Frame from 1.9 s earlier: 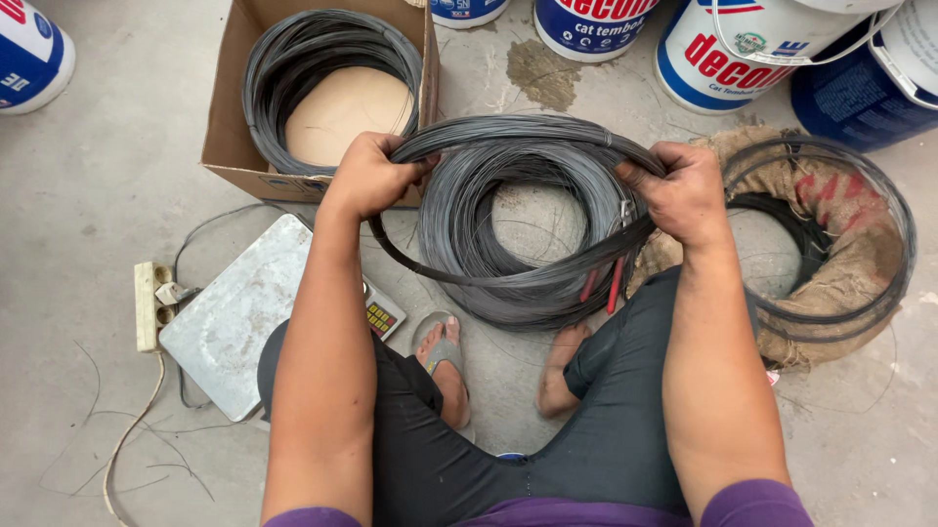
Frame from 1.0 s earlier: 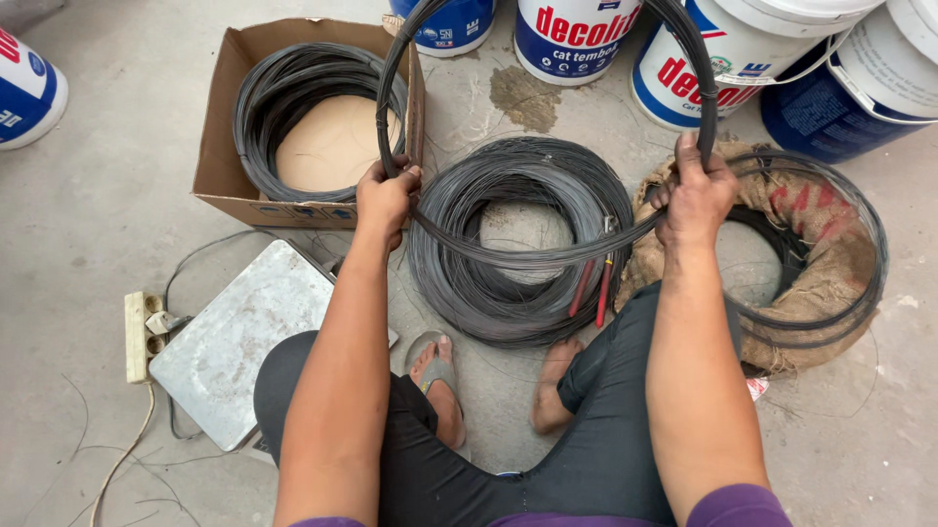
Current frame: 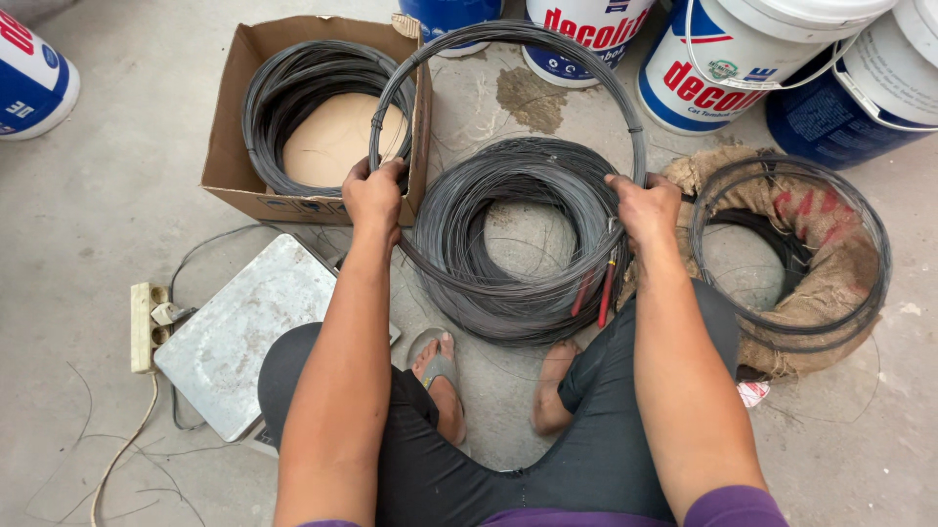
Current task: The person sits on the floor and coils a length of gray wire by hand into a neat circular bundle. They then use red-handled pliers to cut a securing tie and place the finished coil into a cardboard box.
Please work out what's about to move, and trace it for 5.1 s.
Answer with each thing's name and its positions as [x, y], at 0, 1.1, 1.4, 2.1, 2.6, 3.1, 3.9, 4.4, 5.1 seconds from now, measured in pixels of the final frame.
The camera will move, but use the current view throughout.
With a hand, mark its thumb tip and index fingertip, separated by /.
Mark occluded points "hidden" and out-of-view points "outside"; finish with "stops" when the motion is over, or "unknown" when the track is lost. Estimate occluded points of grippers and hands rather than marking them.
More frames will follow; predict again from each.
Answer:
small tied gray wire coil: [507, 158] [331, 97] [303, 93] [331, 112] hidden hidden hidden hidden hidden
red-handled pliers: [602, 275] [602, 275] [602, 275] [602, 275] [602, 275] [602, 275] [601, 261] [592, 248] [660, 241]
left hand: [404, 160]/[381, 156] [239, 133]/[221, 137] [250, 144]/[233, 151] [335, 166]/[328, 167] [527, 248]/[517, 240] [539, 263]/[522, 249] [502, 301]/[461, 286] [468, 288]/[458, 277] [539, 300]/[528, 251]
right hand: [611, 176]/[625, 173] [436, 107]/[447, 69] [396, 110]/[403, 85] [458, 149]/[459, 137] [560, 257]/[557, 240] [568, 263]/[574, 255] [567, 291]/[615, 284] [584, 306]/[604, 270] [636, 287]/[672, 263]

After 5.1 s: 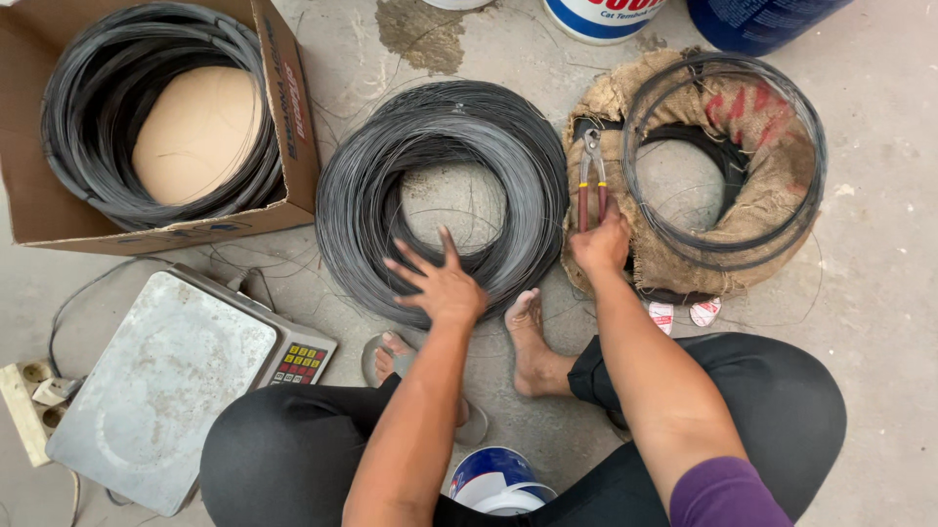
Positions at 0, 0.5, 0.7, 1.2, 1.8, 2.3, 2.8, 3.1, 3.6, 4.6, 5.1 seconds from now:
loose gray wire bundle: hidden hidden hidden hidden hidden hidden hidden hidden hidden [397, 209] [453, 158]
left hand: [469, 284]/[445, 230] [487, 319]/[499, 277] [480, 307]/[477, 274] [446, 317]/[453, 296] [420, 328]/[410, 337] [414, 297]/[390, 306] [408, 254]/[368, 283] [406, 283]/[374, 283] [380, 291]/[364, 301] [375, 270]/[361, 294] [408, 273]/[400, 282]
right hand: [576, 238]/[610, 202] [577, 217]/[597, 201] [544, 247]/[571, 253] [481, 289]/[491, 268] [464, 326]/[459, 306] [470, 316]/[474, 298] [492, 293]/[479, 280] [469, 311]/[464, 298] [441, 320]/[434, 290] [418, 272]/[435, 264] [459, 208]/[478, 213]

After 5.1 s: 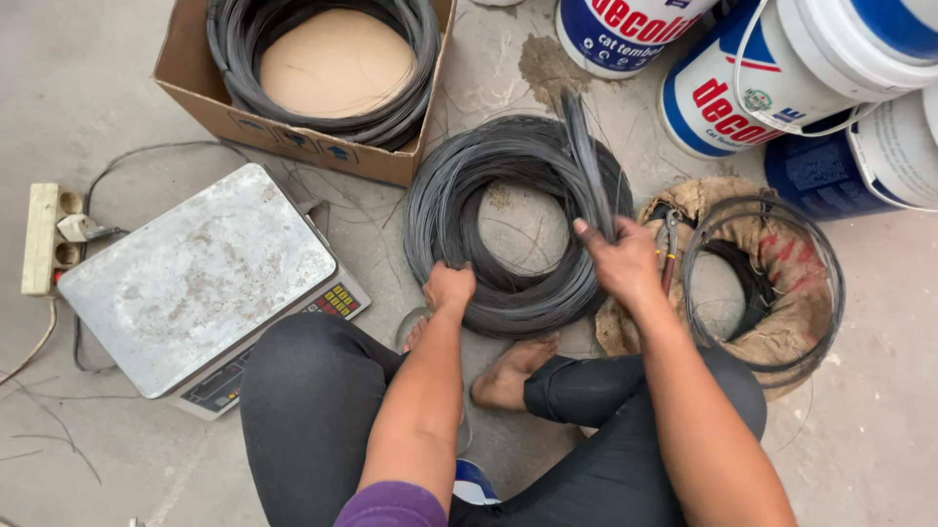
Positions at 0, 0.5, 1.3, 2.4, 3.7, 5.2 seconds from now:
loose gray wire bundle: [589, 183] [545, 203] [519, 208] [624, 182] [678, 189] [646, 192]
left hand: [468, 263]/[454, 269] [472, 222]/[479, 238] [521, 203]/[486, 199] [577, 201]/[587, 190] [682, 265]/[696, 253] [698, 193]/[701, 182]
right hand: [574, 226]/[584, 237] [521, 263]/[571, 223] [498, 274]/[507, 276] [602, 211]/[623, 225] [699, 191]/[707, 216] [700, 196]/[678, 221]

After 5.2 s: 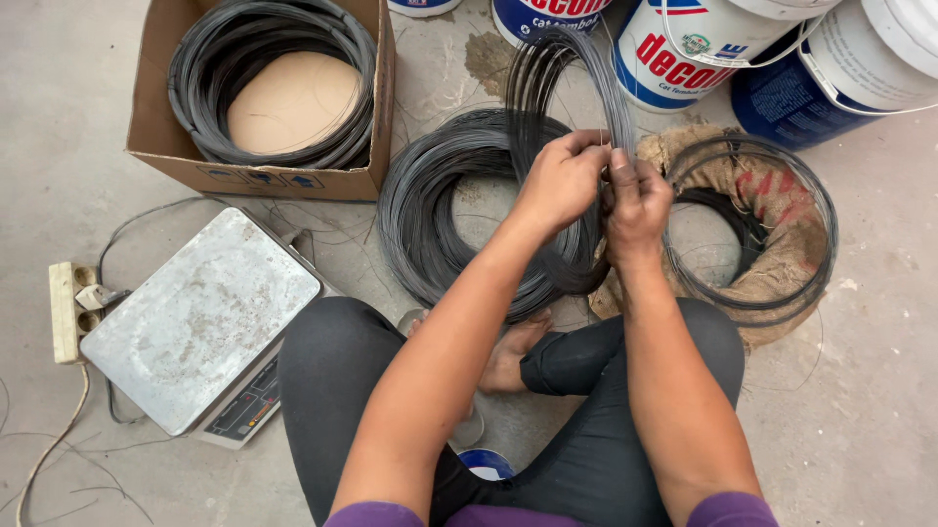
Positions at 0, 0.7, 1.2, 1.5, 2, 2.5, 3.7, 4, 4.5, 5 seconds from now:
red-handled pliers: [638, 197] [638, 197] [638, 197] [638, 197] [637, 210] [638, 207] [558, 171] [568, 181] [545, 221] [531, 253]
loose gray wire bundle: [569, 158] [579, 131] [564, 129] [592, 94] [582, 60] [557, 50] [457, 109] [438, 113] [416, 118] [429, 135]
left hand: [606, 147]/[613, 136] [631, 262]/[625, 230] [580, 183]/[576, 199] [601, 115]/[591, 147] [598, 73]/[580, 100] [553, 47]/[547, 89] [436, 124]/[441, 169] [396, 116]/[405, 166] [380, 115]/[392, 162] [414, 113]/[415, 148]
right hand: [621, 150]/[610, 178] [601, 121]/[605, 147] [582, 146]/[575, 158] [590, 180]/[598, 189] [618, 239]/[633, 232] [612, 240]/[626, 234] [545, 202]/[547, 188] [553, 205]/[558, 190] [535, 248]/[535, 233] [520, 284]/[523, 265]

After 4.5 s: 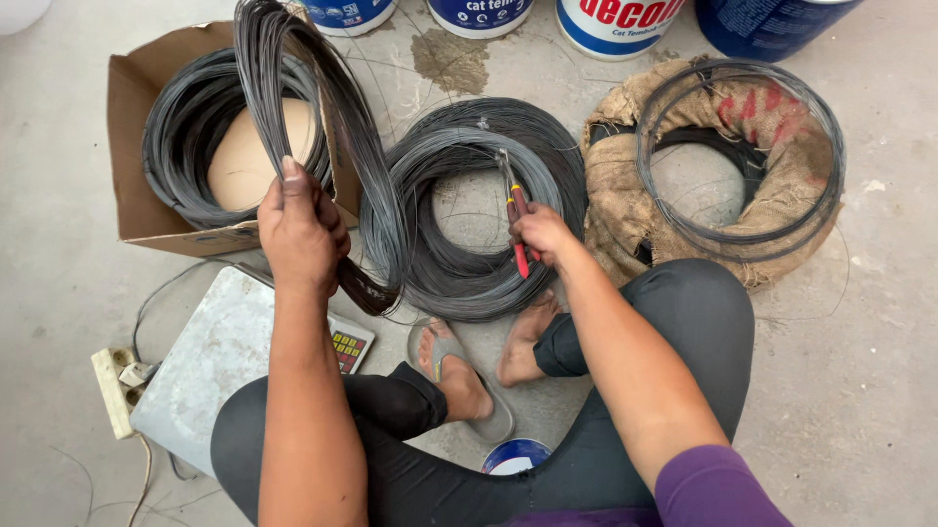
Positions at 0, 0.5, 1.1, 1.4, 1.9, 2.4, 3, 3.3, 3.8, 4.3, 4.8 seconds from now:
red-handled pliers: [517, 205] [505, 248] [506, 298] [501, 312] [504, 308] [504, 305] [495, 307] [486, 287] [466, 246] [463, 238] [486, 241]
loose gray wire bundle: [322, 154] [341, 166] [387, 146] [404, 133] [414, 127] [417, 129] [387, 132] [357, 144] [278, 169] [269, 180] [288, 183]
left hand: [286, 161]/[314, 201] [317, 151]/[333, 181] [377, 127]/[387, 160] [396, 114]/[404, 149] [404, 110]/[411, 140] [405, 114]/[410, 143] [371, 114]/[368, 151] [319, 133]/[324, 174] [240, 165]/[262, 212] [222, 182]/[246, 229] [237, 188]/[261, 236]
right hand: [513, 234]/[511, 219] [503, 274]/[503, 255] [495, 326]/[497, 304] [493, 343]/[489, 319] [497, 343]/[488, 307] [489, 334]/[490, 305] [493, 339]/[481, 313] [479, 315]/[470, 285] [462, 281]/[461, 253] [461, 277]/[461, 250] [477, 277]/[477, 252]

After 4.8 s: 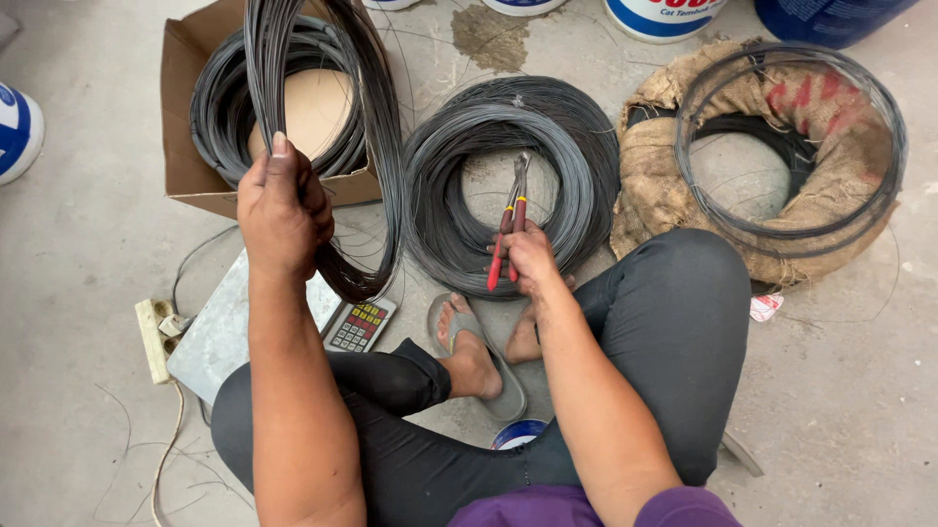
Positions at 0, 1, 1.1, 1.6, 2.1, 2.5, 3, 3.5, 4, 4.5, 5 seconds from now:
red-handled pliers: [513, 214] [553, 218] stops
loose gray wire bundle: [325, 135] [356, 107] [358, 101] [219, 126] outside outside [122, 180] [280, 140] [314, 152] [320, 156] [331, 194]
left hand: [278, 136]/[297, 186] [316, 108]/[334, 159] [316, 105]/[333, 159] [149, 164]/[212, 238] outside outside [17, 361]/[94, 399] [244, 251]/[285, 289] [295, 236]/[328, 277] [288, 273]/[313, 312] [274, 293]/[300, 332]
right hand: [501, 253]/[503, 229] [500, 190]/[507, 221] [449, 189]/[446, 228] [286, 238]/[298, 250] [152, 330]/[185, 334] [172, 325]/[197, 333] [292, 239]/[308, 253] [347, 240]/[361, 252] [391, 175]/[444, 173] [457, 35]/[435, 43] [407, 43]/[391, 62]

